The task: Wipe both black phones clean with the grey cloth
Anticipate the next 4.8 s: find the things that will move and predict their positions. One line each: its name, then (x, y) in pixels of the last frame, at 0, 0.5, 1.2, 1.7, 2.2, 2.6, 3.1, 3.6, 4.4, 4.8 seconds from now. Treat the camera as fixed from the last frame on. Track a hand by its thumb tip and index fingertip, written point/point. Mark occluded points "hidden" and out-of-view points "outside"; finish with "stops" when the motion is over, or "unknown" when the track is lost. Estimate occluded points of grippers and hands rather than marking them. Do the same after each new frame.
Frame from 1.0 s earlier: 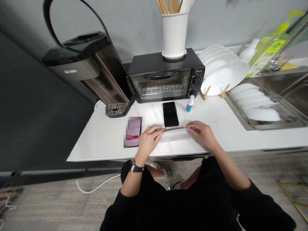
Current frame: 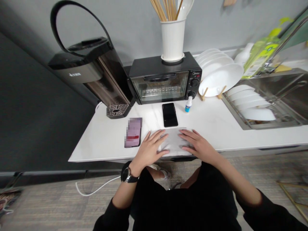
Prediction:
small white spray bottle with blue label: (189, 105) (189, 105) (189, 104) (185, 168) (226, 165) (203, 147) hidden hidden hidden hidden
left hand: (169, 152)/(170, 134) (172, 149)/(172, 133) (168, 143)/(167, 127) (182, 161)/(176, 165) (155, 148)/(152, 161) (159, 137)/(154, 148) stops
right hand: (183, 147)/(177, 135) (175, 137)/(172, 124) (184, 108)/(189, 102) (180, 169)/(180, 168) (220, 156)/(218, 164) (200, 145)/(194, 134) (177, 134)/(169, 128) (178, 133)/(171, 129) (179, 134)/(175, 131) (178, 135)/(175, 129)

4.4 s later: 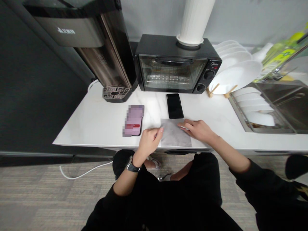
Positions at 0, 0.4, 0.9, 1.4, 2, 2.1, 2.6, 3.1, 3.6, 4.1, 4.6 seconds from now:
small white spray bottle with blue label: hidden hidden (218, 114) (185, 125) (185, 123) (185, 124) (186, 125) (188, 126) (188, 143) (210, 113) (203, 98)
left hand: (163, 129)/(155, 140) (163, 129)/(155, 140) (163, 129)/(156, 140) (163, 129)/(157, 140) (163, 129)/(158, 141) (163, 129)/(158, 141) (163, 129)/(158, 141) (163, 129)/(157, 141) (189, 146)/(182, 144) (183, 140)/(181, 132) (161, 141)/(162, 136)
right hand: (183, 128)/(178, 125) (183, 129)/(179, 123) (225, 109)/(199, 114) (176, 125)/(181, 125) (179, 123)/(180, 119) (177, 124)/(179, 120) (180, 126)/(180, 122) (182, 127)/(180, 123) (188, 150)/(183, 147) (213, 100)/(202, 109) (205, 100)/(213, 97)

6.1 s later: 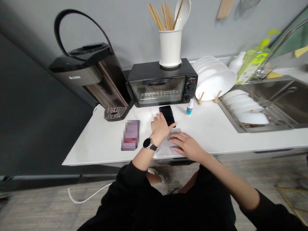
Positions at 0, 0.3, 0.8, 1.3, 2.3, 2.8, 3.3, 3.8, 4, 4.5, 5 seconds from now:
black phone: (167, 116) (166, 115) (176, 135) (181, 158) (181, 152) (184, 150) (183, 146) (171, 123) (168, 117) (173, 116) (170, 117)
translucent phone case with black rim: hidden hidden hidden hidden hidden hidden hidden (194, 134) (195, 134) (195, 133) (172, 140)
left hand: (175, 122)/(162, 113) (166, 125)/(159, 113) (166, 147)/(168, 128) (173, 169)/(171, 151) (176, 165)/(169, 145) (177, 166)/(171, 143) (178, 159)/(174, 136) unknown
right hand: (172, 149)/(167, 143) (180, 153)/(175, 146) (193, 131)/(191, 122) (192, 139)/(181, 143) (197, 139)/(189, 141) (198, 137)/(186, 138) (193, 135)/(187, 131) (211, 123)/(204, 121) (213, 123)/(206, 121) (214, 122)/(205, 120) (187, 136)/(187, 122)

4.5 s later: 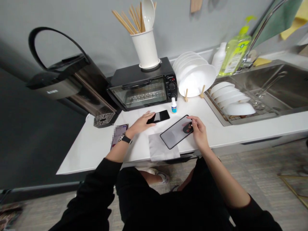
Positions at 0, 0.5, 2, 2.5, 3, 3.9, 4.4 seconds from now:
grey cloth: (162, 148) (162, 148) (159, 131) (163, 133) (163, 133) (171, 136) (169, 134)
translucent phone case with black rim: (177, 132) (153, 141) (156, 142) (156, 142) (157, 141) (161, 139) (160, 139)
left hand: (157, 124)/(156, 112) (153, 153)/(145, 132) (156, 153)/(147, 129) (157, 152)/(148, 129) (156, 152)/(148, 129) (158, 152)/(151, 128) (158, 151)/(152, 129)
right hand: (193, 119)/(187, 118) (166, 136)/(167, 122) (157, 153)/(159, 137) (155, 152)/(159, 137) (155, 152)/(160, 137) (167, 150)/(168, 137) (165, 150)/(165, 137)

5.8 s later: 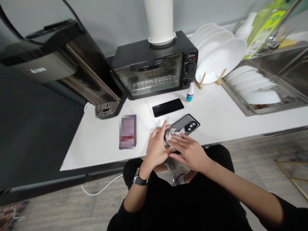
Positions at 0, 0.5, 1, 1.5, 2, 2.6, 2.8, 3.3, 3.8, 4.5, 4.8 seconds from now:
grey cloth: (172, 134) (172, 135) (171, 135) (171, 135) (172, 134) (169, 137) (182, 121) (172, 131) (173, 130) (186, 121) (186, 118)
right hand: (170, 153)/(168, 141) (169, 152)/(167, 139) (168, 155)/(168, 139) (169, 155)/(169, 138) (172, 150)/(171, 134) (174, 152)/(174, 131) (176, 142)/(178, 126) (177, 148)/(175, 130) (175, 144)/(176, 129) (181, 141)/(179, 128) (178, 139)/(177, 126)

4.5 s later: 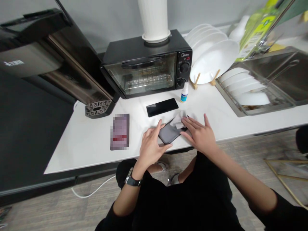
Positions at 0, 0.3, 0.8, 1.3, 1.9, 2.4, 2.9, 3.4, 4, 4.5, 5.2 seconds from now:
grey cloth: (180, 122) (179, 119) (170, 129) (165, 137) (178, 120) (165, 134) (163, 139) (166, 131) (166, 134) (162, 135) (179, 116)
translucent phone case with black rim: (173, 130) (173, 130) (178, 124) (177, 126) (173, 130) (177, 126) (178, 126) (178, 124) (177, 124) (176, 124) (172, 129)
right hand: (174, 142)/(172, 128) (170, 139)/(171, 126) (170, 145)/(170, 129) (170, 148)/(168, 132) (171, 140)/(170, 128) (168, 144)/(167, 132) (172, 149)/(170, 134) (168, 149)/(168, 130) (170, 146)/(171, 129) (165, 147)/(166, 129) (168, 146)/(171, 125)

